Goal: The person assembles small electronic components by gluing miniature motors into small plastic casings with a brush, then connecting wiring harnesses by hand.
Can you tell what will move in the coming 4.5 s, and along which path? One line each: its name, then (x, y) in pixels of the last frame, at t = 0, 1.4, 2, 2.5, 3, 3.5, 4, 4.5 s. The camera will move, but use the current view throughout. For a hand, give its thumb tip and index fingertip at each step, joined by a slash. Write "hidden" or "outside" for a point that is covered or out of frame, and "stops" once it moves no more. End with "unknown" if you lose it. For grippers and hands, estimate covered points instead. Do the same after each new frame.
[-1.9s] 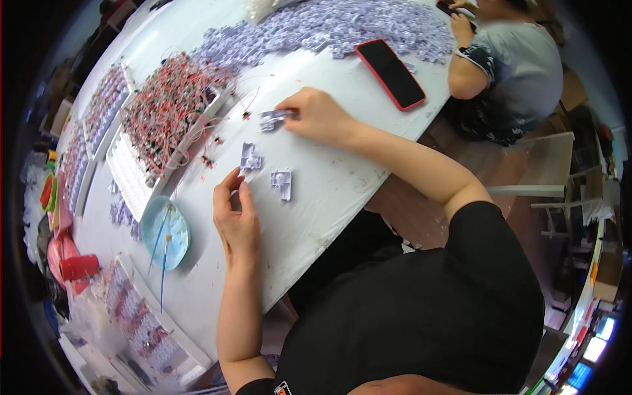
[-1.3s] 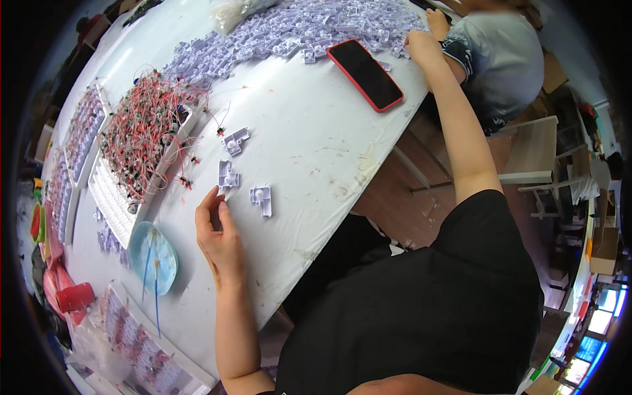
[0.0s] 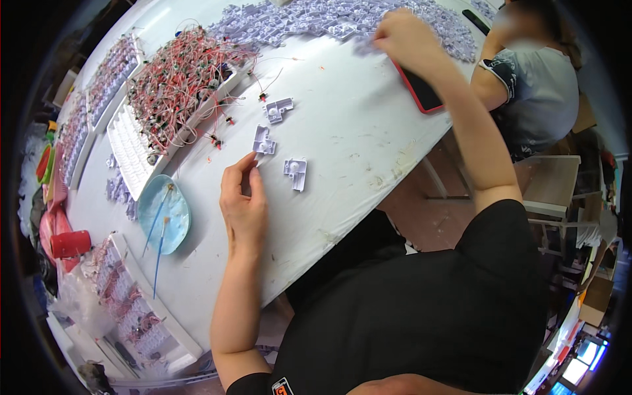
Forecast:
lavender plastic casing: (366, 46) (290, 81) stops
lavender plastic casing: hidden (375, 42) (274, 63) stops
lavender plastic casing: hidden hidden hidden hidden (427, 63) (430, 62) (422, 45) (316, 87)
right hand: (376, 44)/(379, 39) (391, 39)/(392, 38) (286, 53)/(287, 50) (425, 57)/(427, 55) (429, 61)/(433, 60) (430, 63)/(431, 61) (422, 45)/(426, 46) (310, 69)/(317, 63)

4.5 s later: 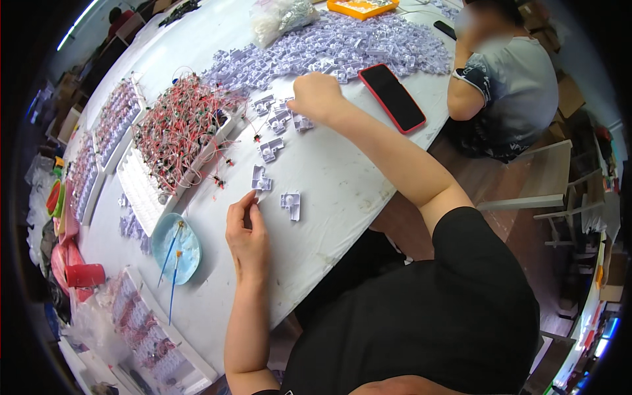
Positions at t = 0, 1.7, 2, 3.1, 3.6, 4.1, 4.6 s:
lavender plastic casing: hidden (404, 76) (411, 78) (311, 105) stops
lavender plastic casing: hidden hidden hidden hidden (411, 60) (393, 65) (295, 160)
right hand: (297, 107)/(302, 100) (408, 80)/(411, 74) (414, 86)/(419, 82) (346, 71)/(356, 67) (404, 62)/(413, 63) (380, 69)/(383, 66) (339, 113)/(342, 104)

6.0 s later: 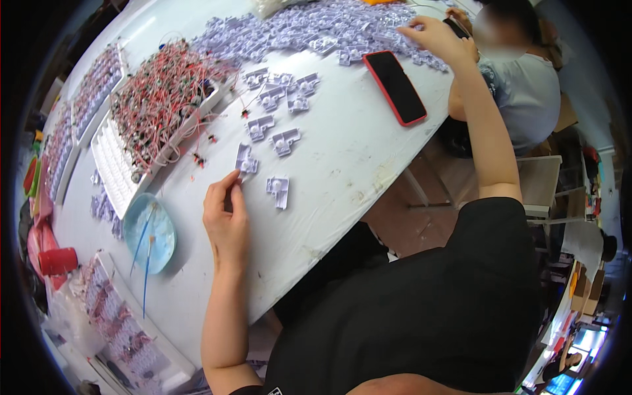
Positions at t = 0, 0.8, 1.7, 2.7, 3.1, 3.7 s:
lavender plastic casing: (411, 27) (335, 98) stops
lavender plastic casing: hidden hidden (449, 77) (335, 72) stops
right hand: (401, 33)/(412, 33) (434, 48)/(443, 51) (437, 80)/(446, 75) (441, 68)/(461, 63) (434, 73)/(446, 58) (317, 149)/(294, 128)

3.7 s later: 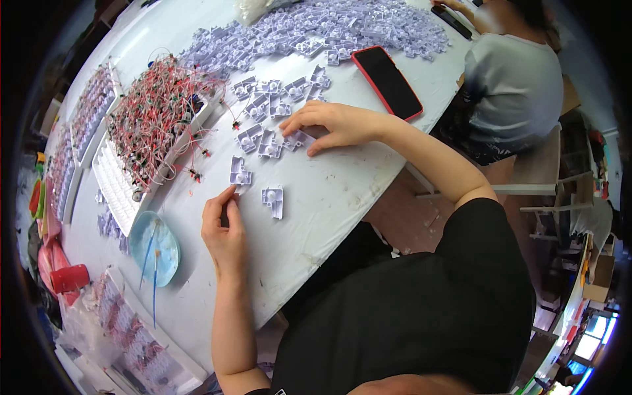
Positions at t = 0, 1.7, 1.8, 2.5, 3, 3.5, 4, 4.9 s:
lavender plastic casing: (294, 141) (284, 131) stops
lavender plastic casing: hidden (452, 46) (450, 44) (302, 119) stops
lavender plastic casing: hidden hidden hidden hidden hidden (436, 44) (443, 60) (451, 65)
right hand: (311, 154)/(286, 136) (447, 44)/(452, 43) (447, 43)/(451, 42) (315, 117)/(308, 107) (436, 45)/(437, 36) (436, 43)/(433, 35) (445, 60)/(448, 53) (452, 62)/(454, 63)

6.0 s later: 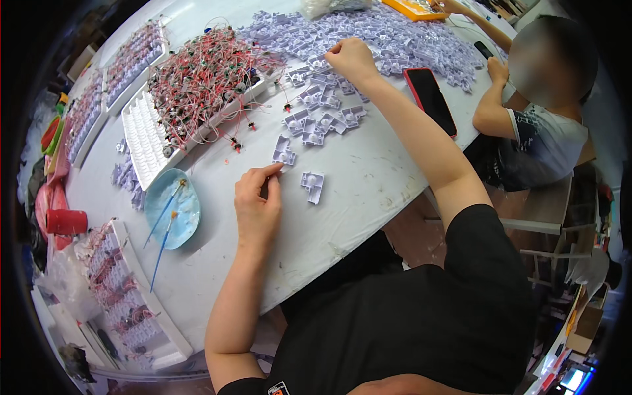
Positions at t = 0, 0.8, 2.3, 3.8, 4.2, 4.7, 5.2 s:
lavender plastic casing: hidden hidden hidden hidden hidden (463, 84) (373, 107)
right hand: (326, 55)/(330, 56) (324, 59)/(332, 59) (454, 75)/(466, 74) (458, 85)/(470, 80) (464, 90)/(474, 83) (453, 85)/(467, 72) (358, 117)/(379, 87)

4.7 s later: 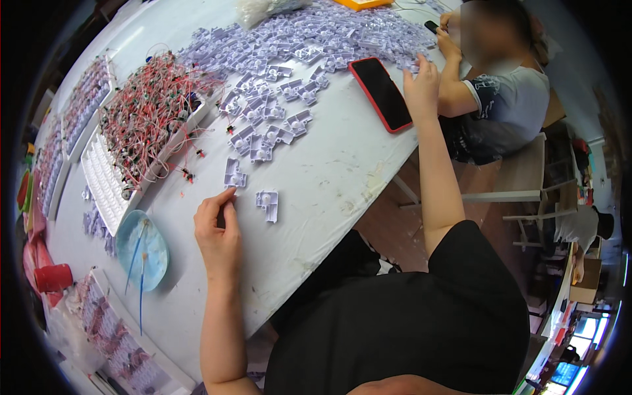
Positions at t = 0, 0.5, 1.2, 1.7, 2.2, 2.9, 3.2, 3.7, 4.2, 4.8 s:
lavender plastic casing: (415, 67) (321, 108) stops
right hand: (405, 70)/(418, 54) (306, 122)/(325, 87) (424, 52)/(425, 50) (418, 59)/(417, 50) (340, 48)/(327, 34) (306, 70)/(286, 68) (315, 69)/(295, 71) (317, 54)/(300, 47) (423, 59)/(421, 47) (419, 64)/(425, 60)

